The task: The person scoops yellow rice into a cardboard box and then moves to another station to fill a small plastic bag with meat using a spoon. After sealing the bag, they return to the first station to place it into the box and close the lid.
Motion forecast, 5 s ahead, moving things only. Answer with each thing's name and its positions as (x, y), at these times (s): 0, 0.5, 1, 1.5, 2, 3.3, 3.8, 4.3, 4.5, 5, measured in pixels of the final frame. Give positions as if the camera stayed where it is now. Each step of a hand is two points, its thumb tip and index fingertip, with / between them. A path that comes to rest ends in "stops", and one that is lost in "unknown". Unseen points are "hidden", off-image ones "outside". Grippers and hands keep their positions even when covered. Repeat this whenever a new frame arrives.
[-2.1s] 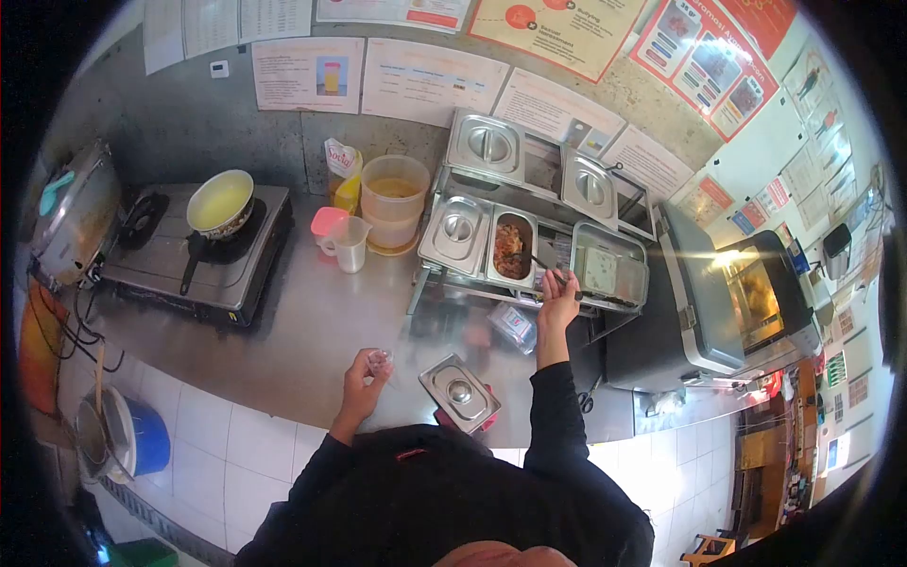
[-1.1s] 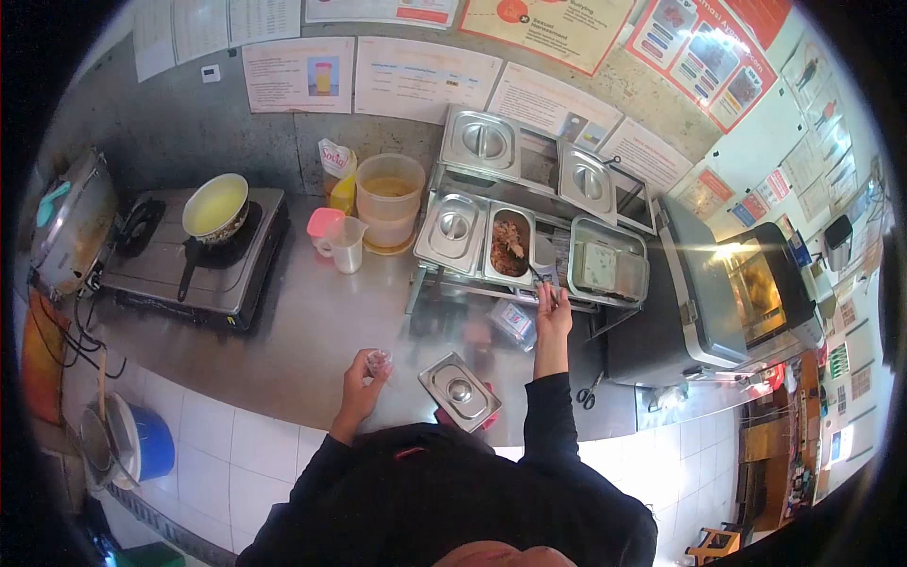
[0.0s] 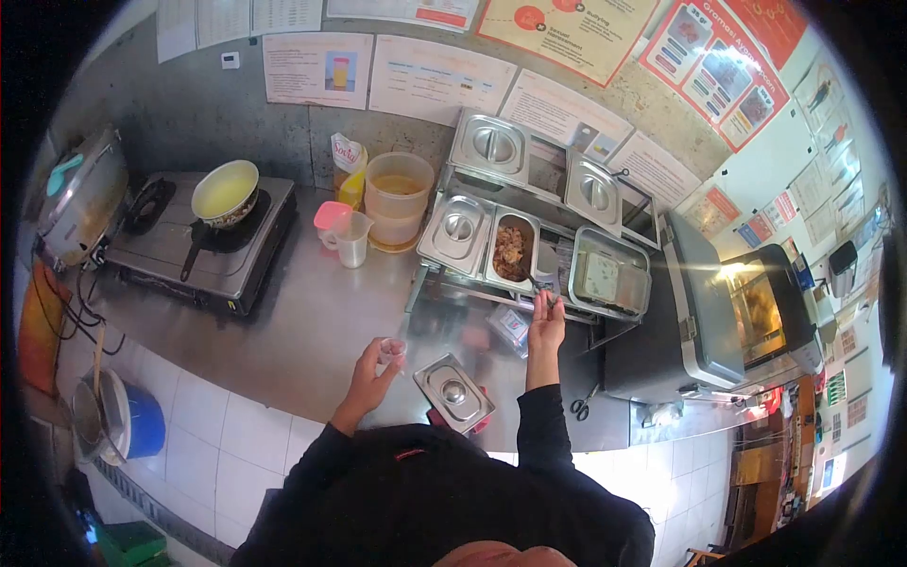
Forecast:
black long-handled spoon: (533, 282) (573, 235) (597, 214) (589, 212) (594, 219) (606, 219) (593, 227) (600, 227) (566, 254) (531, 284)
small clear plastic bag: (391, 353) (506, 237) (547, 237) (538, 227) (537, 230) (523, 228) (525, 226) (516, 226) (510, 235) (517, 304)
left hand: (403, 355)/(399, 340) (512, 245)/(505, 225) (560, 240)/(545, 224) (553, 230)/(533, 219) (550, 227)/(533, 216) (525, 222)/(522, 215) (530, 219)/(522, 214) (521, 219)/(510, 216) (519, 233)/(508, 225) (521, 309)/(513, 294)
right hand: (562, 298)/(557, 292) (615, 244)/(608, 240) (627, 195)/(621, 192) (609, 200)/(607, 198) (623, 211)/(621, 210) (645, 206)/(639, 206) (630, 211)/(625, 211) (643, 217)/(637, 217) (601, 242)/(591, 244) (536, 303)/(524, 302)

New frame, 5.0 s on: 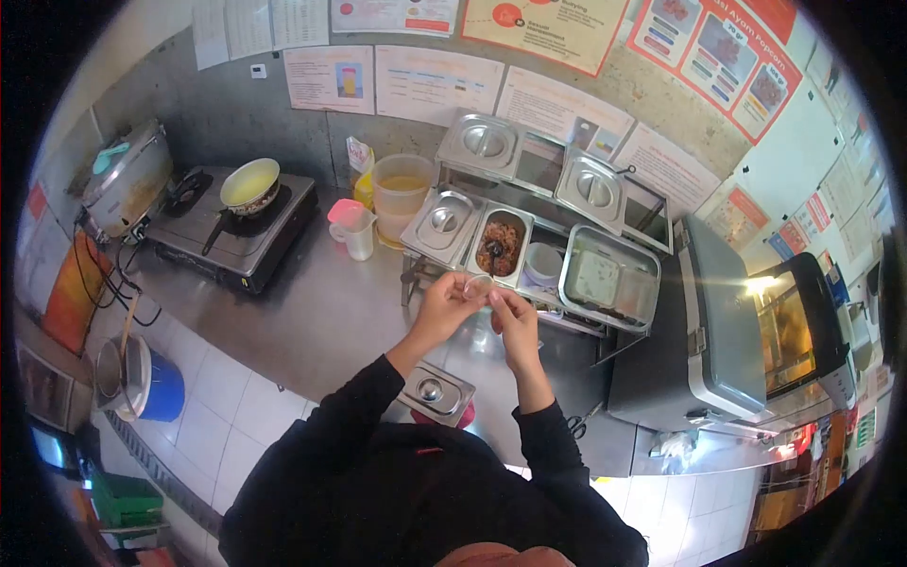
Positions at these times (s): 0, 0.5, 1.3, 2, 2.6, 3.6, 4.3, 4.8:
small clear plastic bag: (478, 291) (495, 317) (477, 340) (463, 351) (468, 342) (491, 352) (523, 407) (524, 412)
left hand: (482, 296)/(476, 280) (478, 318)/(483, 316) (470, 335)/(457, 335) (455, 338)/(443, 336) (474, 324)/(468, 323) (494, 334)/(490, 336) (529, 388)/(516, 391) (530, 391)/(520, 392)
right hand: (496, 290)/(486, 289) (508, 315)/(501, 315) (489, 333)/(491, 335) (473, 351)/(501, 305) (484, 345)/(517, 305) (504, 465)/(498, 465) (547, 408)/(549, 406) (545, 412)/(546, 409)

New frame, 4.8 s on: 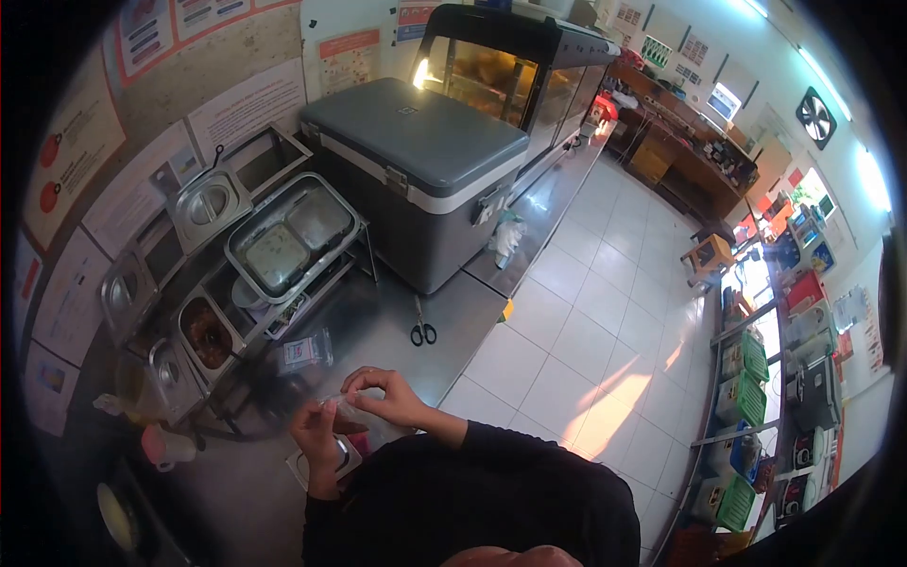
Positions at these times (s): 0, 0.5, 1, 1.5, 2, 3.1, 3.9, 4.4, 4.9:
small clear plastic bag: (344, 417) (341, 415) (334, 411) (374, 382) (374, 382) hidden hidden hidden hidden
small clear plastic bag: hidden hidden hidden hidden hidden hidden hidden (361, 407) (338, 410)
pack of plastic zip bags: (306, 352) (306, 352) (306, 352) (307, 349) (315, 357) (395, 366) (389, 373) (382, 369) (361, 363)
left hand: (328, 400)/(327, 408) (333, 404)/(329, 406) (320, 399)/(318, 406) (324, 343)/(311, 332) (318, 364)/(316, 355) (369, 406)/(358, 406) (377, 412)/(371, 402) (368, 415)/(362, 404) (338, 411)/(333, 406)
right hand: (353, 396)/(353, 392) (343, 403)/(342, 399) (342, 397)/(349, 392) (402, 446)/(396, 444) (398, 410)/(395, 412) (391, 352)/(388, 326) (382, 359)/(383, 333) (381, 338)/(377, 326) (356, 331)/(353, 329)

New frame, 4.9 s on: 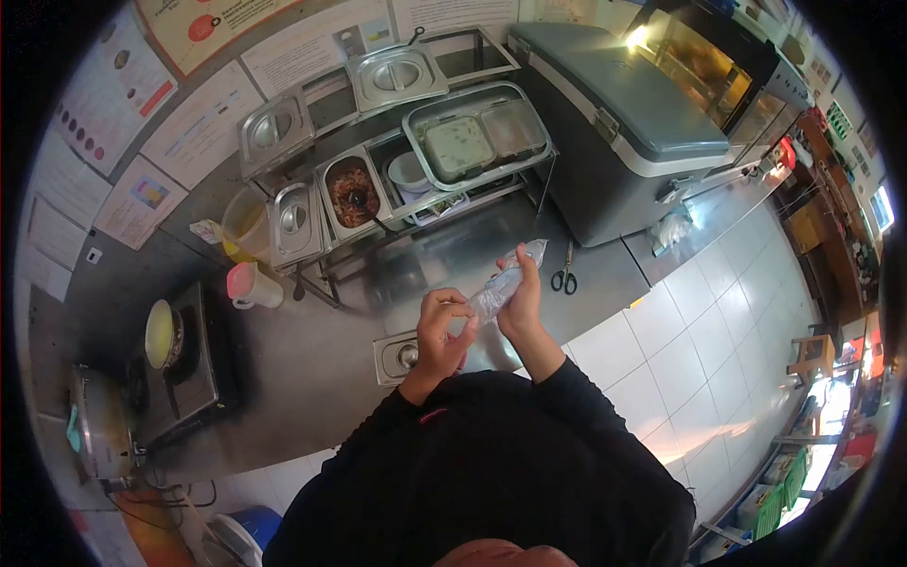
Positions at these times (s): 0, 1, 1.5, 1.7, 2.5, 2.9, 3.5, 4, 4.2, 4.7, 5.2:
small clear plastic bag: (472, 315) (454, 311) (464, 306) (469, 307) (467, 303) (458, 290) (456, 291) (386, 321) (381, 335) (317, 338) (286, 342)
pack of plastic zip bags: (507, 281) (513, 232) stops
left hand: (472, 316)/(470, 309) (454, 311)/(450, 306) (456, 310)/(445, 315) (464, 312)/(453, 317) (456, 294)/(454, 301) (446, 298)/(446, 303) (451, 298)/(444, 299) (381, 310)/(380, 311) (360, 321)/(360, 318) (312, 346)/(305, 335) (299, 343)/(281, 325)
right hand: (523, 246)/(516, 244) (457, 305)/(463, 298) (478, 305)/(484, 301) (482, 294)/(488, 288) (476, 287)/(474, 294) (462, 300)/(478, 295) (459, 288)/(473, 303) (524, 393)/(522, 387) (410, 359)/(400, 346) (327, 337)/(338, 336) (320, 267)/(328, 250)

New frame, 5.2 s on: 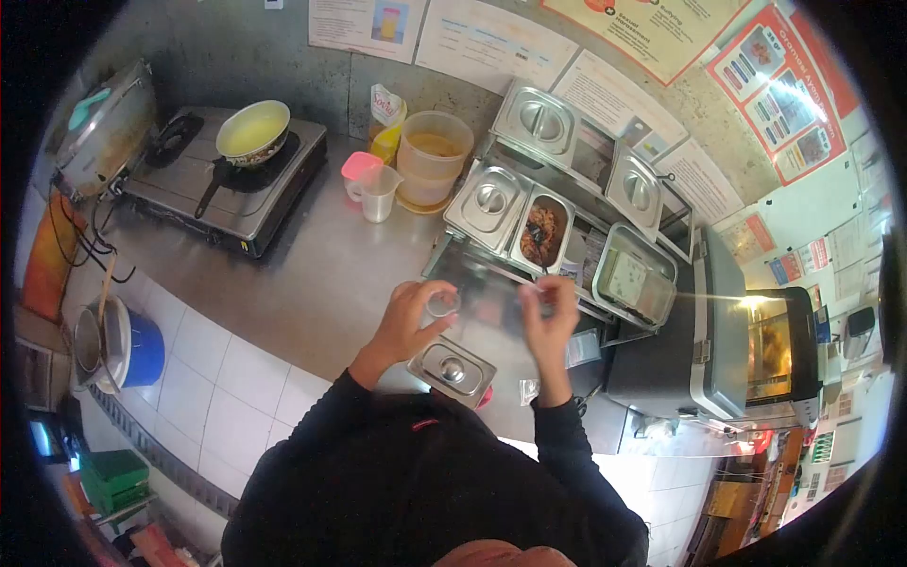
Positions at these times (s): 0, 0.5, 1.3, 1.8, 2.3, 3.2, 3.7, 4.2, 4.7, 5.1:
black long-handled spoon: (543, 261) (550, 261) (564, 253) (574, 253) (566, 275) (561, 278) (562, 274) (583, 263) (574, 254) (562, 274)
small clear plastic bag: (441, 305) (439, 320) (445, 324) (446, 322) (449, 324) (447, 321) (449, 322) (457, 326) (449, 327) (450, 328)
left hand: (452, 318)/(450, 289) (454, 326)/(450, 304) (459, 327)/(454, 309) (459, 325)/(454, 307) (463, 327)/(457, 310) stops
right hand: (526, 287)/(542, 283) (547, 269)/(548, 255) (568, 249)/(558, 247) (600, 260)/(585, 250) (587, 295)/(576, 280) (584, 296)/(574, 283) (584, 302)/(576, 287) (603, 272)/(594, 263) (594, 257)/(583, 249) (590, 290)/(581, 279)

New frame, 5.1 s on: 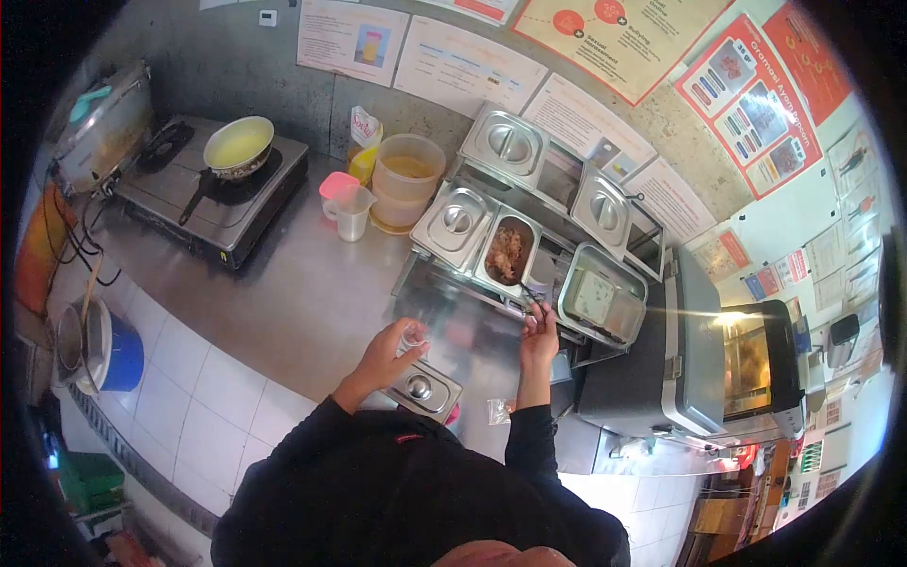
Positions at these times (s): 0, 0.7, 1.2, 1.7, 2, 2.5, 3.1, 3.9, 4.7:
black long-handled spoon: (529, 293) (524, 295) (523, 295) (523, 293) (535, 291) (564, 249) (587, 208) (594, 204) (519, 259)
small clear plastic bag: (411, 342) (413, 342) (412, 342) (415, 342) (412, 340) (486, 256) (545, 225) (538, 219) (491, 250)
left hand: (426, 344)/(421, 327) (426, 345)/(421, 328) (427, 344)/(422, 328) (427, 345)/(423, 328) (426, 343)/(421, 327) (489, 266)/(483, 241) (558, 235)/(546, 214) (548, 222)/(535, 206) (501, 262)/(497, 242)
right hand: (555, 308)/(547, 297) (545, 314)/(538, 303) (543, 317)/(538, 303) (541, 314)/(537, 303) (548, 315)/(545, 302) (604, 269)/(589, 259) (608, 190)/(593, 202) (615, 201)/(605, 203) (523, 270)/(517, 258)

